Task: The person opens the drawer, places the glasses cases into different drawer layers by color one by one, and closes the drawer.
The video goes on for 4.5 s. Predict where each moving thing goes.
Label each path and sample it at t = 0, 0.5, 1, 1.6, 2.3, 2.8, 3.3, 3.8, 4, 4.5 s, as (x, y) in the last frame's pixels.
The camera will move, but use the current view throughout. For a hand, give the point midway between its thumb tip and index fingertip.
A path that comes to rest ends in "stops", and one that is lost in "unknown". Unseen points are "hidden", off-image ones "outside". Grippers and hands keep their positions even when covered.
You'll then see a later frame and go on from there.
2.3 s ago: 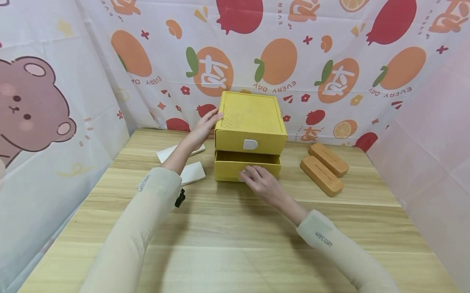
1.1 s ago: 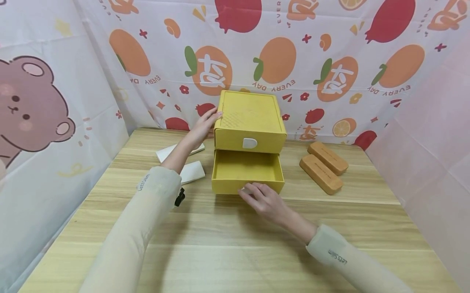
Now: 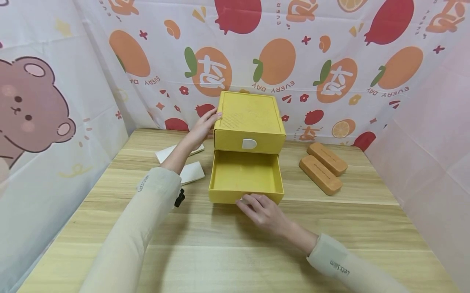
right hand: (229, 204) (228, 207) (228, 211) (228, 211) (227, 212) (228, 215) (267, 177) (301, 167) (305, 173) (308, 175)

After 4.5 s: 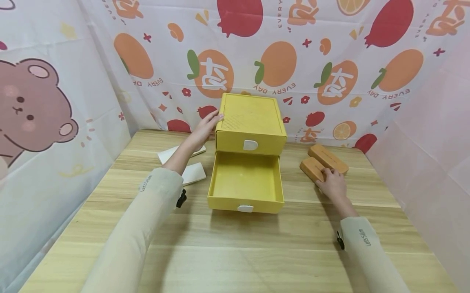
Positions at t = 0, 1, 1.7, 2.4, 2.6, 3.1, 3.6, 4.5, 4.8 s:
tan glasses case: (319, 174) (320, 175) (311, 180) (307, 182) (307, 182) (306, 182) (306, 177) (301, 172) (280, 173)
right hand: (309, 176) (308, 176) (300, 181) (297, 181) (295, 179) (292, 179) (292, 174) (283, 170) (264, 173)

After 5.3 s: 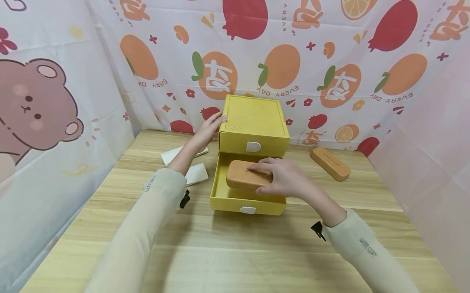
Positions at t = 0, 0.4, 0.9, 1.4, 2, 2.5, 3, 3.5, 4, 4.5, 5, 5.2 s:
tan glasses case: (256, 178) (250, 179) (248, 178) (249, 175) (250, 173) (250, 173) (250, 168) stops
right hand: (241, 180) (232, 181) (229, 180) (231, 178) (232, 177) (232, 177) (233, 172) (232, 169) (264, 146) (319, 134) (327, 170) (328, 173)

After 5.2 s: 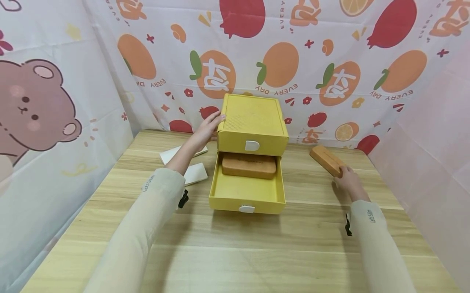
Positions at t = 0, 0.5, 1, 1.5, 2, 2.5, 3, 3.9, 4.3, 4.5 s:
tan glasses case: (330, 163) (331, 164) (331, 164) (324, 170) (321, 170) (319, 171) (318, 173) (315, 173) (312, 165) (311, 162)
right hand: (327, 172) (323, 173) (323, 174) (323, 183) (314, 175) (309, 169) (307, 172) (304, 169) (303, 164) (302, 161)

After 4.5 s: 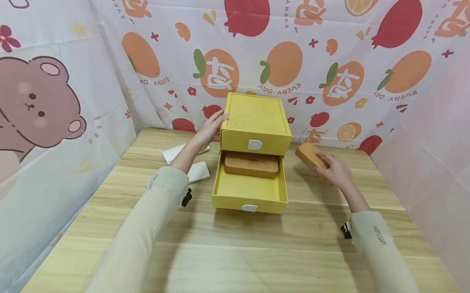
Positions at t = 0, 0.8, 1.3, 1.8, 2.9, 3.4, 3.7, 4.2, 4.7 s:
tan glasses case: (314, 161) (320, 157) (317, 159) (301, 165) (252, 180) (249, 182) stops
right hand: (305, 161) (308, 158) (306, 160) (291, 168) (240, 184) (236, 188) (235, 190) stops

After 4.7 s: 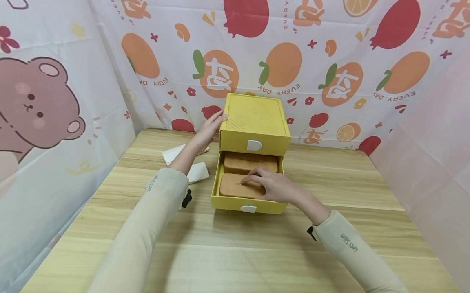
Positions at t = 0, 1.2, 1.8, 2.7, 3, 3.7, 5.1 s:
yellow plastic drawer: (248, 200) (248, 200) (248, 200) (249, 199) (249, 198) (251, 188) (251, 176)
right hand: (233, 193) (224, 218) (234, 211) (229, 212) (231, 210) (234, 199) (234, 188)

